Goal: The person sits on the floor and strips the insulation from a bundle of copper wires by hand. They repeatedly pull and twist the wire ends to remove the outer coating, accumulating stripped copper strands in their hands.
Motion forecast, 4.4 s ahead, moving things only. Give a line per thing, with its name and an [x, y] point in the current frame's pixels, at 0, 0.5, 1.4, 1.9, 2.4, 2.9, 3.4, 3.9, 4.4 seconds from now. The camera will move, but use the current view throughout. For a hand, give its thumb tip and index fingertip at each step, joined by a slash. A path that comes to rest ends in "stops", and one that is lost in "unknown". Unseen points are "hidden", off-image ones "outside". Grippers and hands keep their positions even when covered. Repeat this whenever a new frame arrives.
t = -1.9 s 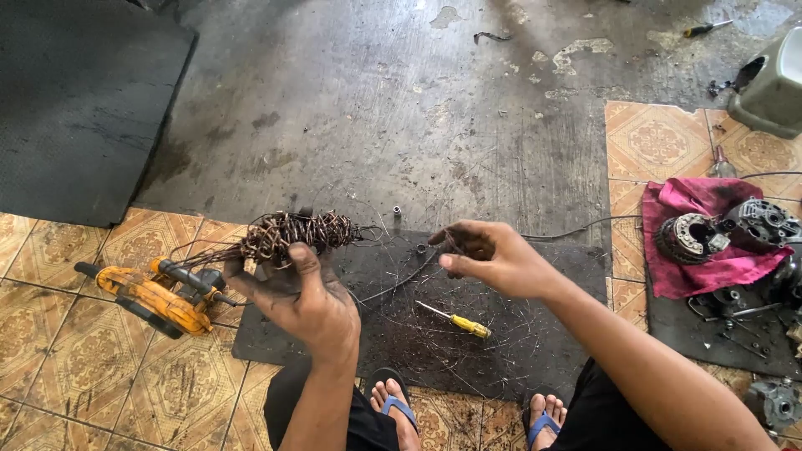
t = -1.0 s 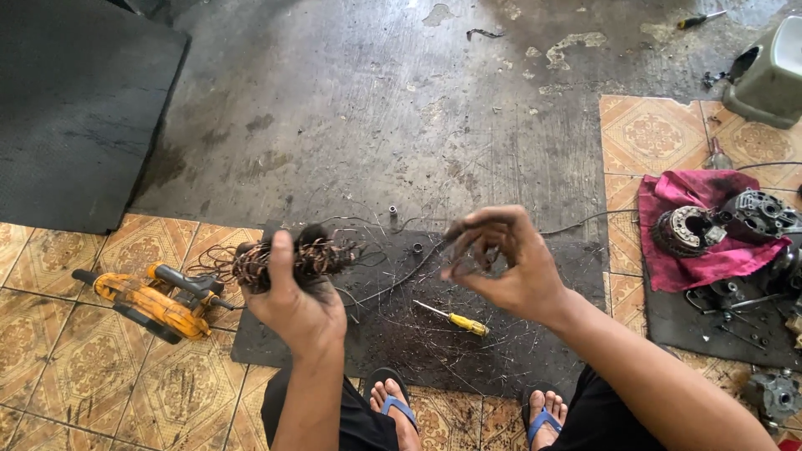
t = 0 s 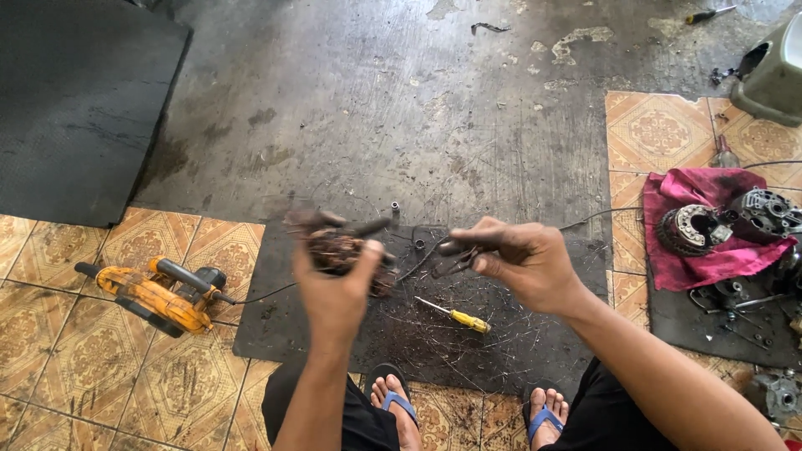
tangled copper wire bundle: [338, 251] [387, 265] [373, 276] [372, 282] [354, 280] [376, 291] [389, 301] [381, 300] [374, 294]
left hand: [382, 248]/[349, 228] [430, 285]/[406, 243] [436, 269]/[391, 251] [433, 264]/[389, 258] [409, 253]/[367, 260] [416, 257]/[382, 266] [435, 273]/[399, 283] [425, 272]/[387, 279] [421, 268]/[381, 273]
right hand: [471, 260]/[456, 237] [482, 271]/[464, 275] [476, 277]/[468, 278] [473, 273]/[466, 267] [428, 302]/[431, 294] [490, 266]/[483, 264] [454, 261]/[449, 248] [450, 312]/[443, 312] [438, 333]/[430, 303]

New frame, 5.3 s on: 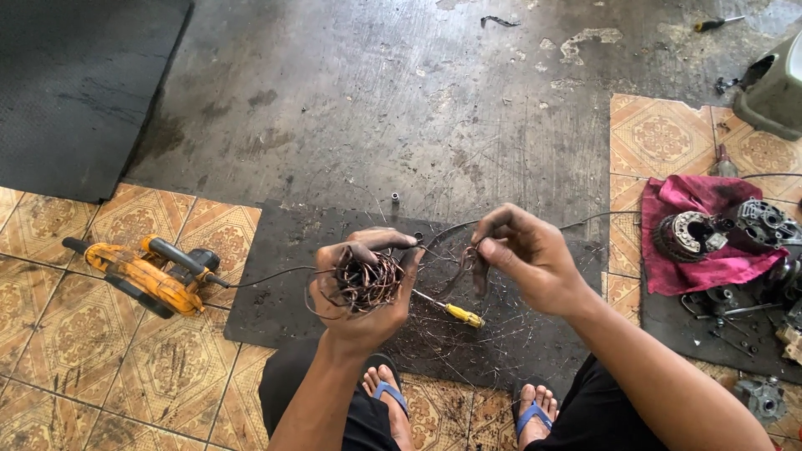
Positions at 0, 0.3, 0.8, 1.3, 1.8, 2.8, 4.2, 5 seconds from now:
tangled copper wire bundle: [370, 279] [380, 284] [375, 280] [376, 276] [362, 267] [399, 270] [382, 275] [371, 264]
left hand: [427, 253]/[381, 257] [436, 262]/[395, 263] [430, 259]/[389, 263] [430, 253]/[389, 256] [410, 230]/[374, 234] [411, 262]/[400, 242] [420, 249]/[390, 247] [416, 231]/[384, 231]
right hand: [485, 249]/[474, 247] [486, 242]/[476, 239] [479, 256]/[464, 254] [461, 265]/[443, 260] [432, 288]/[453, 251] [507, 242]/[488, 251] [434, 305]/[421, 307] [427, 327]/[413, 239]

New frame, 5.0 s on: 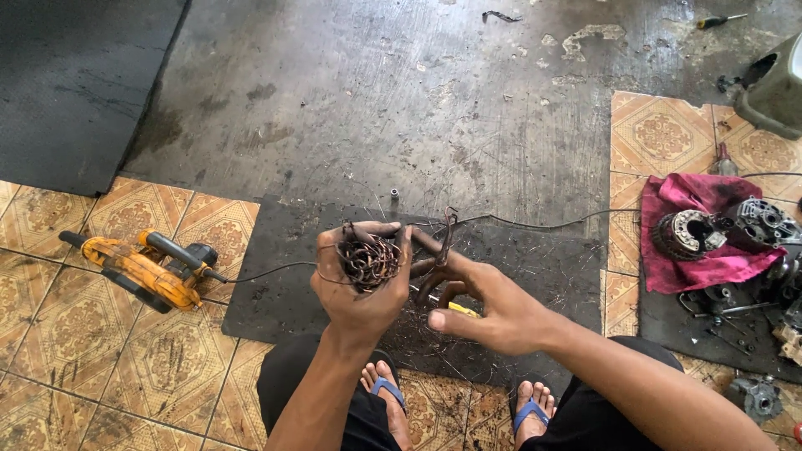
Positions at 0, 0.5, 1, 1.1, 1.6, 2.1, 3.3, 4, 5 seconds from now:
left hand: [416, 226]/[383, 227] [412, 233]/[388, 235] [415, 233]/[379, 232] [422, 233]/[382, 229] [417, 249]/[373, 239] [431, 245]/[387, 230] [430, 249]/[384, 215] [444, 255]/[401, 219] [443, 253]/[399, 224]
right hand: [425, 323]/[412, 235] [436, 303]/[422, 278] [436, 276]/[419, 260] [441, 276]/[423, 259] [449, 263]/[429, 241] [457, 258]/[439, 252] [464, 250]/[439, 272] [465, 250]/[458, 286] [459, 248]/[452, 287]

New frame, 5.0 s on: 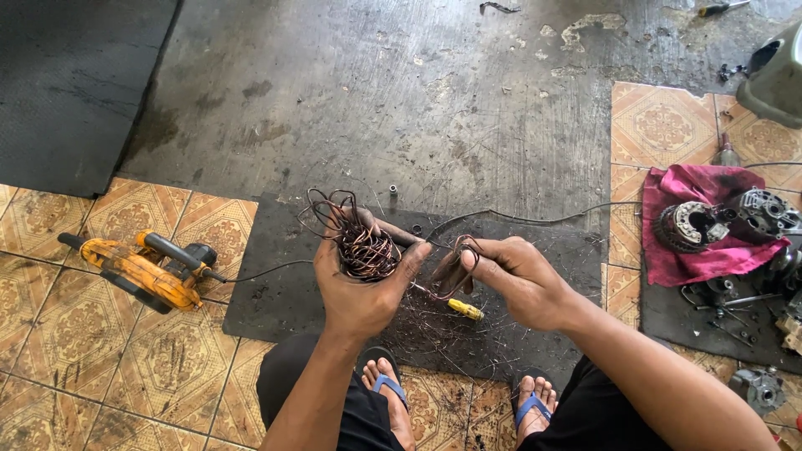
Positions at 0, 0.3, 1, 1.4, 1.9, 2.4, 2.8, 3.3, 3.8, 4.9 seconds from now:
tangled copper wire bundle: [367, 251] [362, 250] [362, 251] [375, 257] [383, 257] [371, 246] [367, 246] [370, 247] [383, 239] [436, 262]
left hand: [442, 253]/[396, 224] [437, 250]/[387, 224] [440, 251]/[391, 217] [447, 268]/[406, 235] [444, 270]/[410, 239] [422, 249]/[385, 227] [427, 246]/[386, 224] [399, 225]/[373, 211] [383, 207]/[383, 205] [429, 225]/[453, 218]
right hand: [458, 248]/[451, 287] [456, 252]/[439, 281] [463, 260]/[444, 287] [471, 259]/[442, 280] [470, 253]/[471, 296] [460, 254]/[461, 302] [467, 251]/[460, 285] [459, 256]/[443, 279] [452, 266]/[433, 283] [459, 239]/[449, 223]

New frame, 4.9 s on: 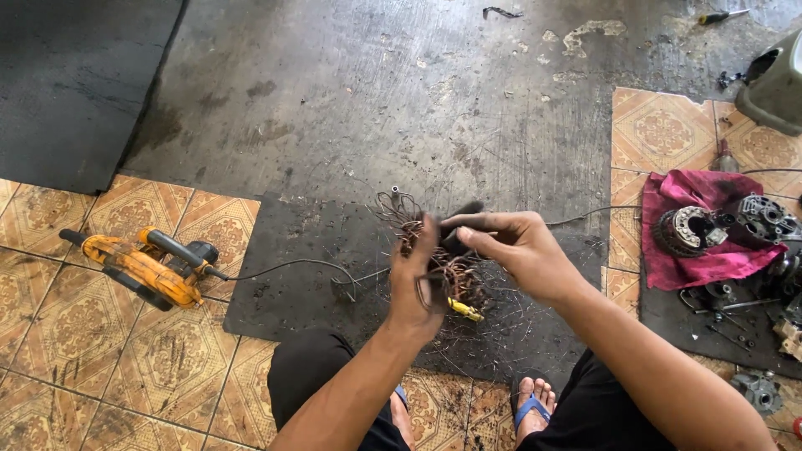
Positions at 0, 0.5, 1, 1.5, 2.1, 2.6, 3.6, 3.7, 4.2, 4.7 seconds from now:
tangled copper wire bundle: [441, 261] [464, 256] [499, 277] [515, 261] [517, 213] [505, 208] [509, 185] [486, 200] [406, 207] [436, 211]
left hand: [435, 224]/[458, 217] [478, 281]/[452, 228] [430, 257]/[437, 254] [405, 225]/[410, 223] [411, 231]/[423, 230] [363, 209]/[379, 209] [393, 202]/[400, 184] [429, 199]/[427, 187] [406, 171]/[405, 185] [467, 171]/[420, 180]
right hand: [464, 238]/[454, 222] [494, 238]/[466, 228] [520, 249]/[493, 254] [521, 223]/[496, 226] [533, 190]/[521, 191] [527, 180]/[511, 180] [578, 151]/[526, 158] [538, 170]/[487, 173] [479, 228]/[457, 208] [510, 282]/[502, 242]

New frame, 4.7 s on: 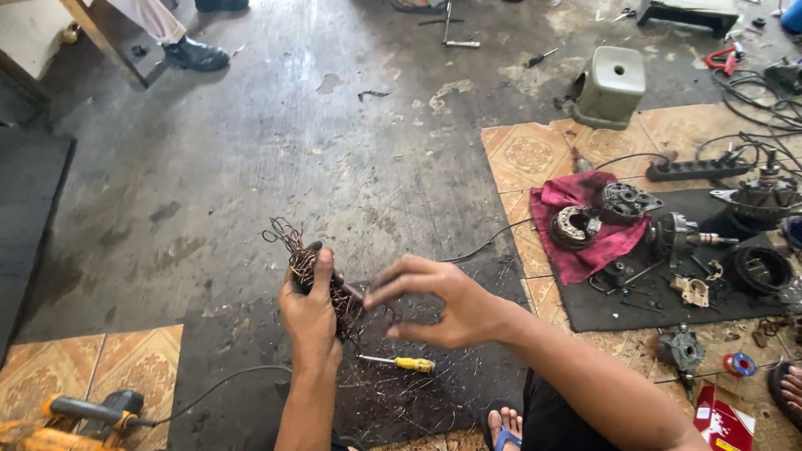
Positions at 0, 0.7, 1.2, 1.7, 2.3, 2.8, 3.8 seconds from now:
tangled copper wire bundle: [326, 288] [397, 289] [409, 299] [413, 304] [426, 318] [434, 314] [424, 307]
left hand: [336, 248]/[309, 263] [368, 261]/[400, 246] [395, 291]/[389, 270] [431, 345]/[422, 282] [448, 339]/[424, 294] [457, 338]/[432, 288] [444, 329]/[436, 306]
right hand: [384, 336]/[365, 304] [437, 278]/[423, 268] [452, 306]/[433, 293] [453, 275]/[446, 275] [666, 156]/[640, 167] [794, 167]/[749, 177] [471, 261]/[457, 237]

